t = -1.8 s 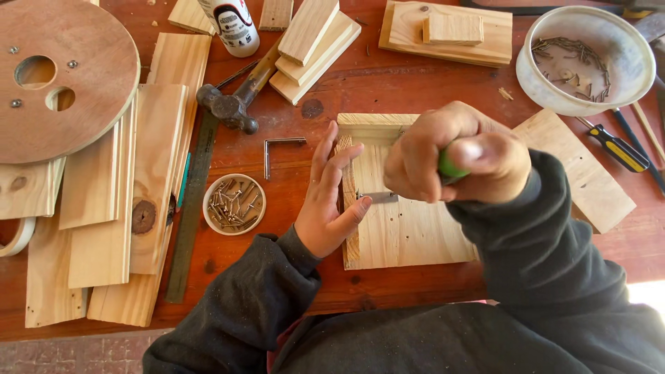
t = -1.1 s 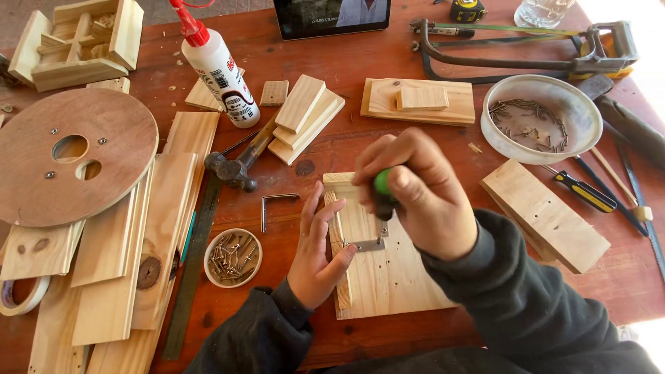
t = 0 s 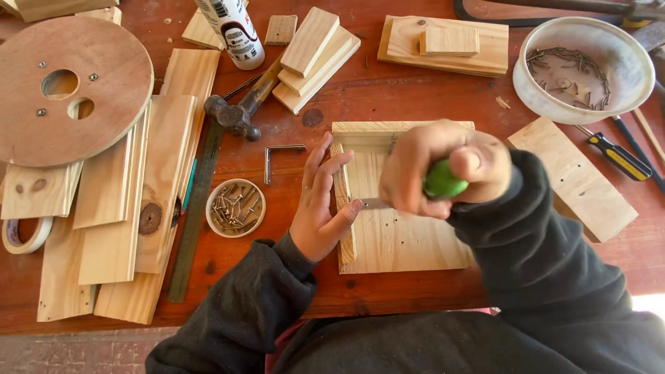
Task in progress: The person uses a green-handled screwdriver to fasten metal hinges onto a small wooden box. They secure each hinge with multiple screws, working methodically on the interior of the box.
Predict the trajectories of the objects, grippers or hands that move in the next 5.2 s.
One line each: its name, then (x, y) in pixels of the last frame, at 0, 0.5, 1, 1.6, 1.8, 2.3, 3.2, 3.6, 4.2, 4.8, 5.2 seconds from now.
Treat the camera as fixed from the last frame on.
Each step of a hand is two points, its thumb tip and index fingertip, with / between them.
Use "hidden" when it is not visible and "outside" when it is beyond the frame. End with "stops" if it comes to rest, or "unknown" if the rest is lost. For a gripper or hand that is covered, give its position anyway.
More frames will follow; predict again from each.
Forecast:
green and black screwdriver: (441, 181) (422, 165) (408, 143) (413, 140) (411, 153) (419, 148) (394, 144) (418, 147) (425, 148) (438, 136) (417, 143)
right hand: (442, 146)/(414, 184) (420, 123)/(403, 154) (413, 102)/(380, 146) (393, 156)/(372, 145) (412, 141)/(383, 166) (429, 115)/(399, 111) (410, 115)/(390, 119) (430, 121)/(409, 128) (444, 93)/(407, 142) (445, 85)/(424, 139) (438, 103)/(416, 114)

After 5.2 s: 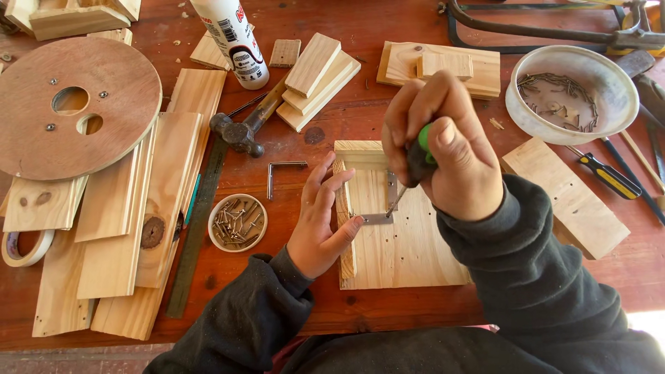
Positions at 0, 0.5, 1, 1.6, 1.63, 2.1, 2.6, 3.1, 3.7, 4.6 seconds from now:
green and black screwdriver: (419, 161) (424, 166) (432, 158) (429, 175) (426, 175) (421, 159) (413, 164) (429, 151) (436, 151) (548, 145)
left hand: (360, 217)/(352, 175) (359, 219)/(353, 175) (360, 219)/(353, 177) (360, 219)/(353, 178) (360, 219)/(354, 178) (359, 220)/(354, 179) (360, 221)/(354, 180) (360, 220)/(354, 180) (360, 220)/(354, 180) (388, 217)/(384, 221)
right hand: (439, 125)/(417, 134) (455, 133)/(423, 134) (459, 92)/(413, 143) (465, 165)/(433, 149) (453, 179)/(437, 143) (451, 106)/(418, 140) (441, 119)/(411, 141) (448, 131)/(433, 128) (475, 96)/(430, 122) (641, 72)/(548, 122)

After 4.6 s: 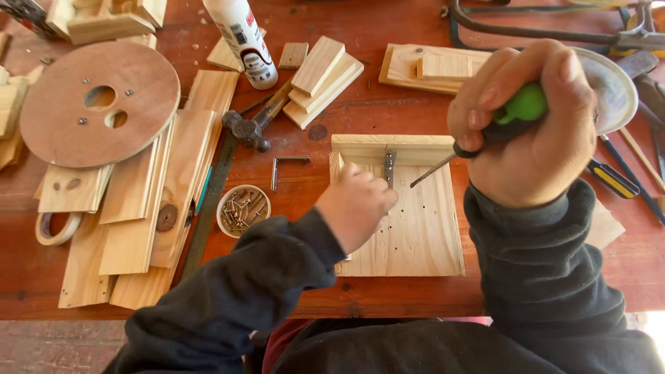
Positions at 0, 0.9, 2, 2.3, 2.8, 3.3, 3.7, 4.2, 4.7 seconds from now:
green and black screwdriver: (497, 125) (574, 130) (499, 138) (485, 141) (396, 165) (390, 164) (390, 165) (374, 165) (374, 150)
small metal screw: hidden hidden (258, 199) (241, 206) hidden hidden hidden hidden hidden
left hand: (382, 207)/(378, 212) (380, 192)/(379, 207) (260, 203)/(249, 210) (240, 211)/(229, 212) (331, 226)/(322, 187) (347, 220)/(350, 169) (348, 219)/(351, 169) stops
right hand: (561, 57)/(500, 106) outside/(610, 98) (559, 105)/(518, 106) (506, 98)/(506, 118) (416, 115)/(412, 144) (407, 124)/(405, 150) (405, 123)/(401, 147) (386, 127)/(384, 147) (374, 137)/(367, 161)

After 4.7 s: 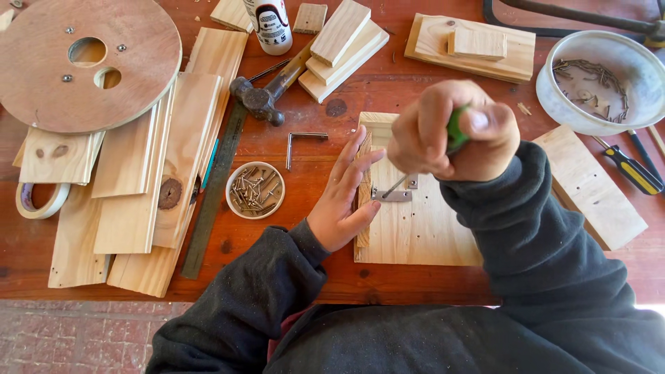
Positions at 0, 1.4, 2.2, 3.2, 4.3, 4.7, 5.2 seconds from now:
green and black screwdriver: (450, 137) (423, 131) (422, 153) (438, 151) (428, 128) (427, 133) (434, 158)
left hand: (376, 202)/(382, 156) (375, 204)/(375, 153) (374, 203)/(372, 154) (454, 175)/(431, 185) (414, 161)/(415, 140) (414, 167)/(396, 162) (407, 181)/(404, 184)
right hand: (456, 122)/(435, 148) (443, 91)/(406, 94) (428, 136)/(382, 141) (491, 116)/(414, 126) (427, 118)/(416, 112) (423, 121)/(404, 131) (449, 164)/(399, 129)

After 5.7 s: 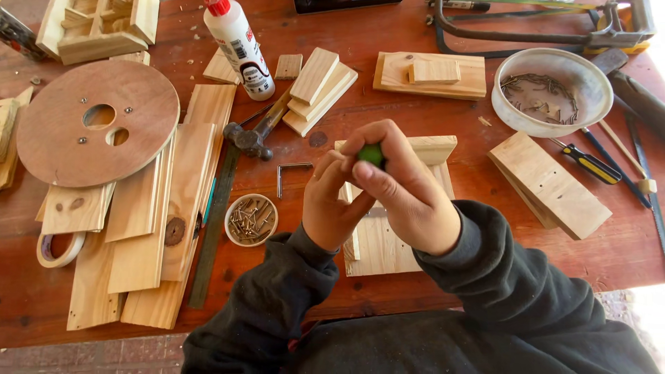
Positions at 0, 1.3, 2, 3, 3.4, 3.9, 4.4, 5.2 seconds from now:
green and black screwdriver: (370, 160) (380, 174) (386, 166) (386, 163) (393, 166) (385, 152) (377, 145) (379, 148)
small metal screw: hidden (369, 208) hidden (372, 204) (368, 204) (362, 203) (360, 200) (356, 197)
left hand: (377, 181)/(365, 177) (376, 180)/(385, 170) (387, 204)/(380, 181) (387, 183)/(378, 171) (374, 188)/(357, 159) (363, 215)/(360, 186) (367, 227)/(362, 190) (368, 225)/(362, 191)
right hand: (365, 165)/(349, 157) (364, 138)/(377, 177) (367, 145)/(376, 164) (380, 124)/(378, 100) (385, 145)/(378, 136) (405, 101)/(377, 126) (399, 96)/(367, 111) (385, 127)/(382, 119)

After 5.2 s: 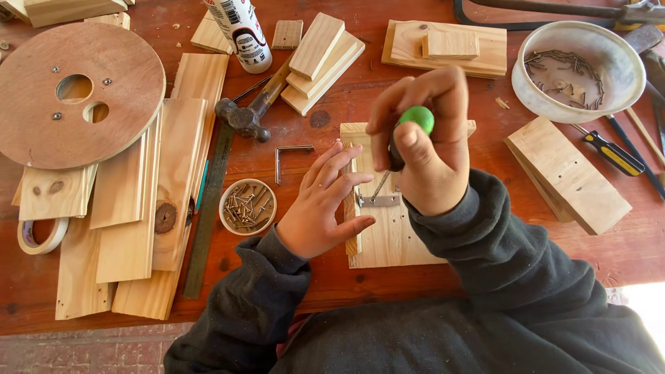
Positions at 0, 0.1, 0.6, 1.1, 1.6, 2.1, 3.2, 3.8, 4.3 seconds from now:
green and black screwdriver: (402, 143) (394, 141) (406, 135) (400, 138) (428, 142) (479, 142) (420, 151) (402, 168) (526, 131)
small metal screw: (373, 201) (373, 201) (372, 202) (374, 206) (373, 206) hidden (277, 207) (260, 209) hidden
left hand: (375, 218)/(369, 181) (375, 218)/(370, 181) (375, 217)/(370, 181) (375, 217)/(370, 182) (375, 217)/(370, 183) (380, 194)/(377, 207) (278, 209)/(276, 211) (262, 214)/(261, 198) (344, 199)/(375, 189)
right hand: (414, 120)/(406, 108) (419, 106)/(381, 106) (430, 104)/(419, 98) (439, 95)/(392, 95) (457, 121)/(448, 104) (512, 106)/(497, 93) (418, 131)/(422, 119) (403, 153)/(414, 132) (566, 93)/(556, 74)

